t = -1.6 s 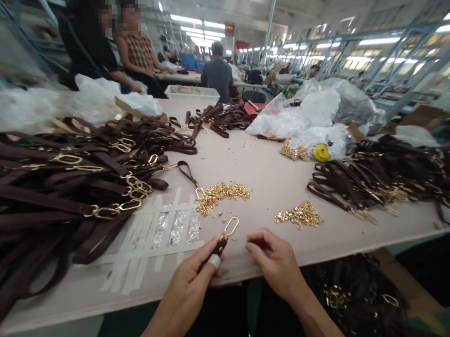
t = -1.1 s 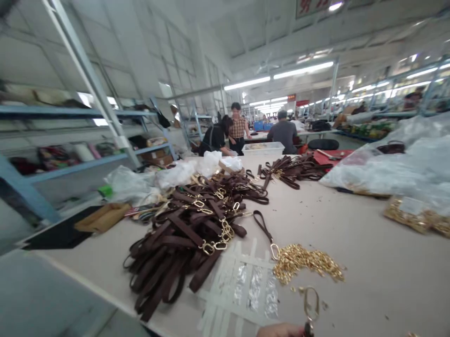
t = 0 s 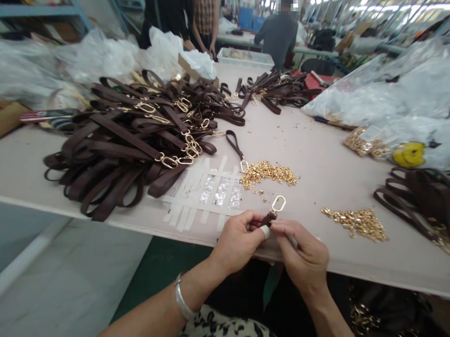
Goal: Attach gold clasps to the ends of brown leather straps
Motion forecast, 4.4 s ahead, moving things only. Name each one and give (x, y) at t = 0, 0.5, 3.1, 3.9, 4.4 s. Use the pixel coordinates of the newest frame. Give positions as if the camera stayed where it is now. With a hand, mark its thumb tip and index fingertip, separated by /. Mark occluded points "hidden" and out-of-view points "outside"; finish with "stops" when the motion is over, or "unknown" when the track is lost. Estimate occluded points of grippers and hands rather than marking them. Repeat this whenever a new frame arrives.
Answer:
brown leather strap with gold clasp: (267, 222) (269, 224) (449, 229) hidden hidden
brown leather strap with gold clasp: (236, 148) (236, 148) (236, 146) (237, 159) (255, 208)
left hand: (272, 230)/(274, 224) (269, 233)/(277, 226) (233, 151)/(246, 148) (229, 160)/(238, 163) (264, 216)/(269, 205)
right hand: (279, 233)/(273, 229) (281, 232)/(270, 227) outside (281, 205)/(272, 202) (287, 223)/(290, 218)

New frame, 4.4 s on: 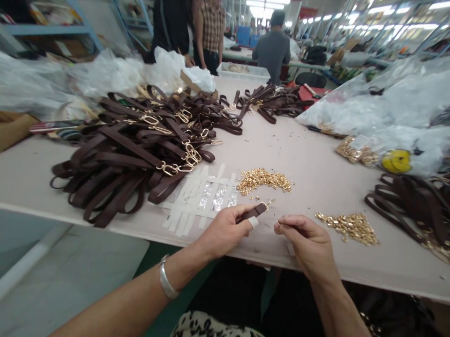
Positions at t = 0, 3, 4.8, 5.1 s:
brown leather strap with gold clasp: (252, 213) (266, 225) hidden (346, 242)
left hand: (259, 221)/(264, 210) (272, 241)/(272, 230) unknown

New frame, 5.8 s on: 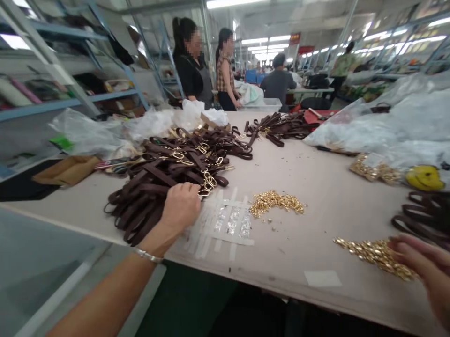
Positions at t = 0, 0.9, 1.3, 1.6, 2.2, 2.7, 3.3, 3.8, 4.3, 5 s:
brown leather strap with gold clasp: hidden hidden (187, 214) (219, 247) (195, 190) (209, 214) (263, 253) (272, 256) stops
left hand: (196, 198)/(200, 192) (176, 186)/(181, 186) (204, 188)/(215, 184) (233, 211)/(240, 219) (203, 164)/(210, 163) (229, 195)/(234, 194) (267, 260)/(278, 249) (268, 263)/(283, 251) (272, 252)/(279, 256) (279, 270)/(276, 258)

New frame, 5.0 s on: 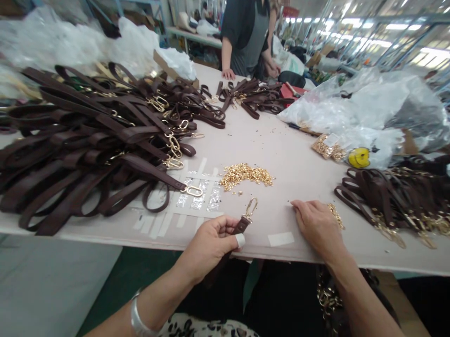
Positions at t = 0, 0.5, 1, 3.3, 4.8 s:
left hand: (248, 242)/(245, 230) (244, 235)/(248, 230) (236, 238)/(244, 234) unknown
right hand: (298, 211)/(293, 204) (270, 227)/(270, 222) (252, 236)/(249, 234) unknown

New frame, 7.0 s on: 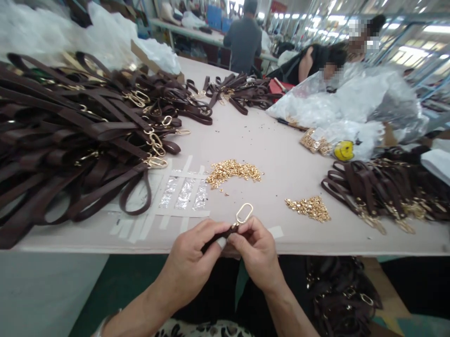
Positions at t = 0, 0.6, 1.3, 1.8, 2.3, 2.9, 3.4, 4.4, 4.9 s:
brown leather strap with gold clasp: (219, 237) (216, 245) (220, 225) (217, 229) (220, 233) (236, 244) (256, 236) hidden hidden
left hand: (216, 242)/(233, 232) (218, 232)/(226, 224) (225, 237)/(227, 227) (223, 237)/(231, 228) (228, 238)/(234, 229) (244, 245)/(243, 241) (258, 234)/(253, 222) (115, 161)/(127, 159) (120, 180)/(127, 177)
right hand: (231, 236)/(239, 237) (289, 200)/(285, 196) (251, 220)/(251, 218) (233, 231)/(227, 231) (231, 234)/(242, 218) (247, 254)/(243, 238) (259, 238)/(254, 220) (215, 195)/(218, 196) (225, 199)/(226, 200)

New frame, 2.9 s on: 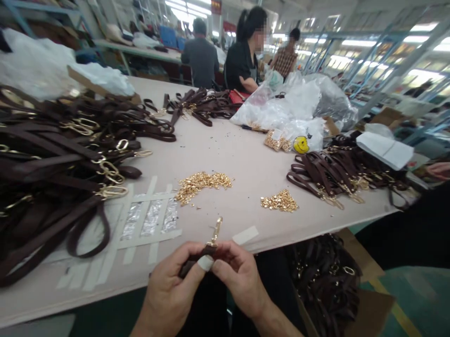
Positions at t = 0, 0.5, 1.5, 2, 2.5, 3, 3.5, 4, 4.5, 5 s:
brown leather strap with gold clasp: (200, 257) (221, 244) hidden hidden hidden hidden hidden hidden hidden hidden
brown leather strap with gold clasp: hidden hidden hidden (57, 218) (166, 244) (177, 250) (180, 249) (186, 250) (195, 246) (181, 264)
left hand: (208, 257)/(209, 252) (221, 242)/(220, 231) (47, 204)/(66, 198) (57, 224)/(67, 218) (170, 252)/(178, 237) (183, 259)/(195, 239) (180, 256)/(194, 236) (184, 256)/(195, 237) (194, 247)/(201, 232) (193, 247)/(198, 234)
right hand: (210, 265)/(209, 250) (223, 245)/(217, 229) (181, 213)/(186, 213) (188, 216)/(192, 216) (183, 246)/(185, 242) (184, 252)/(187, 252) (190, 249)/(193, 247) (195, 247)/(199, 247) (225, 222)/(227, 218) (261, 197)/(257, 197)

